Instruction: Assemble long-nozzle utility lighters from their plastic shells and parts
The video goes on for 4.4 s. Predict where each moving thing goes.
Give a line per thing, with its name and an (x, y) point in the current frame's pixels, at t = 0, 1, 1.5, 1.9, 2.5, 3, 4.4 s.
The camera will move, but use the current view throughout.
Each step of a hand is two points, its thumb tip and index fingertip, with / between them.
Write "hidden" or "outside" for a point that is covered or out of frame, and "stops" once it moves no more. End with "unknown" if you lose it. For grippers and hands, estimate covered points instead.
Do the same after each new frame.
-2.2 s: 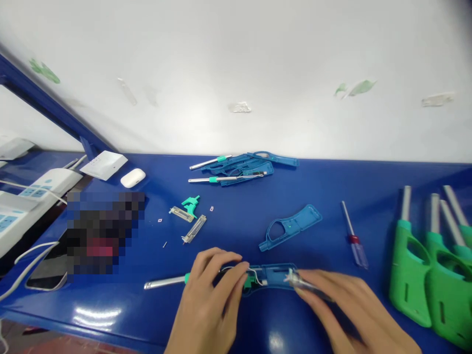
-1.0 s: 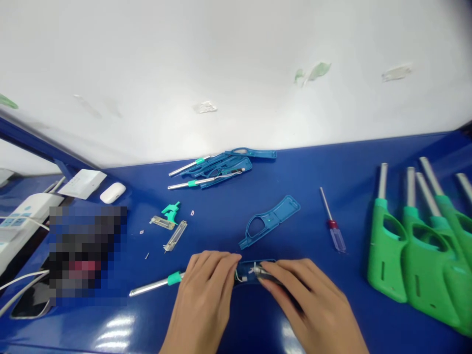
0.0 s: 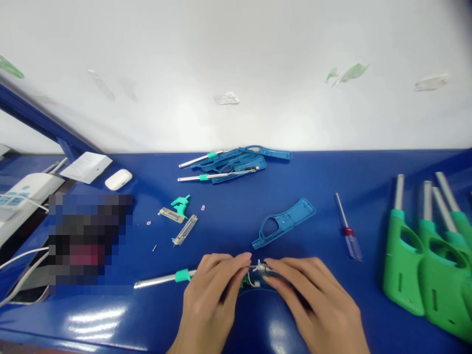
left hand: (238, 268)/(251, 258) (241, 272)/(255, 251) (239, 276)/(254, 257) (241, 277)/(254, 257) (241, 274)/(252, 259) (238, 275)/(253, 275) (239, 275)/(252, 277)

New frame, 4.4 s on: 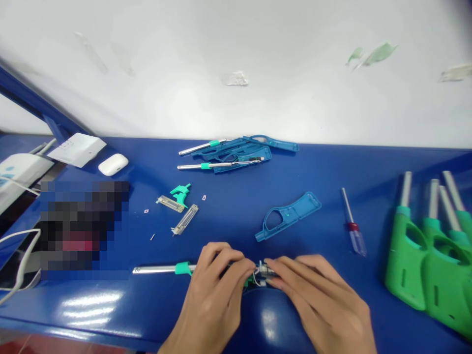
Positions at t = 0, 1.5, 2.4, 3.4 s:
clear fuel tank with valve: (277, 271) (278, 277) (277, 278) (278, 282)
left hand: (241, 267)/(256, 269) (242, 283)/(254, 270) (229, 285)/(260, 285) (242, 286)/(256, 268)
right hand: (288, 273)/(270, 267) (284, 279)/(267, 265) (284, 287)/(266, 266) (288, 307)/(273, 284)

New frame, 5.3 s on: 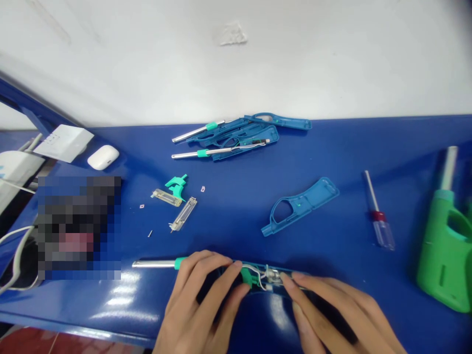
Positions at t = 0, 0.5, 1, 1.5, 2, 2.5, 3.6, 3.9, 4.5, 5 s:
open blue lighter shell with metal nozzle and green trigger: (247, 277) (246, 283) (243, 285) (238, 285) (238, 286) (240, 288) (244, 284) (246, 283) (247, 284) (239, 286)
left hand: (232, 279)/(244, 269) (229, 277)/(238, 277) (229, 279)/(239, 278) (223, 281)/(233, 279) (219, 280)/(230, 279) (221, 289)/(233, 281) (242, 302)/(270, 300) (242, 300)/(275, 300) (236, 297)/(256, 280) (185, 290)/(199, 273)

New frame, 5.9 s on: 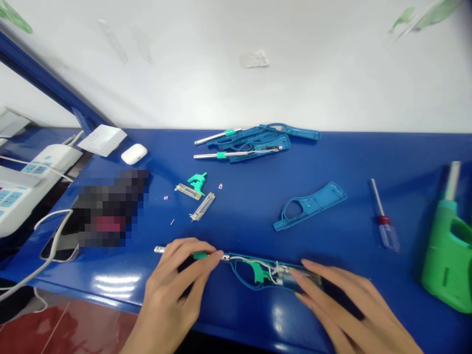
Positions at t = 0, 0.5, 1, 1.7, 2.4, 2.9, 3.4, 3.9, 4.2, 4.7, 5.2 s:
left hand: (206, 260)/(225, 259) (203, 258)/(224, 257) (200, 262)/(226, 257) (205, 255)/(224, 259) (200, 259)/(226, 255) (197, 259)/(225, 250) (197, 261)/(227, 248) (199, 260)/(228, 247) (201, 260)/(227, 253) (199, 258)/(228, 253) (197, 257)/(228, 251)

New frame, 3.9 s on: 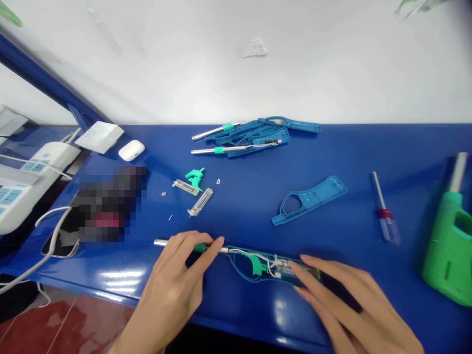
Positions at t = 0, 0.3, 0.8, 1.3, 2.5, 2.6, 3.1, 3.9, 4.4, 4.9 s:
left hand: (196, 255)/(226, 241) (198, 254)/(224, 248) (196, 253)/(225, 247) (194, 252)/(225, 245) (204, 256)/(230, 245) (207, 254)/(231, 244) (210, 263)/(232, 245) (240, 281)/(262, 262) (257, 283)/(278, 267) (261, 285)/(280, 268)

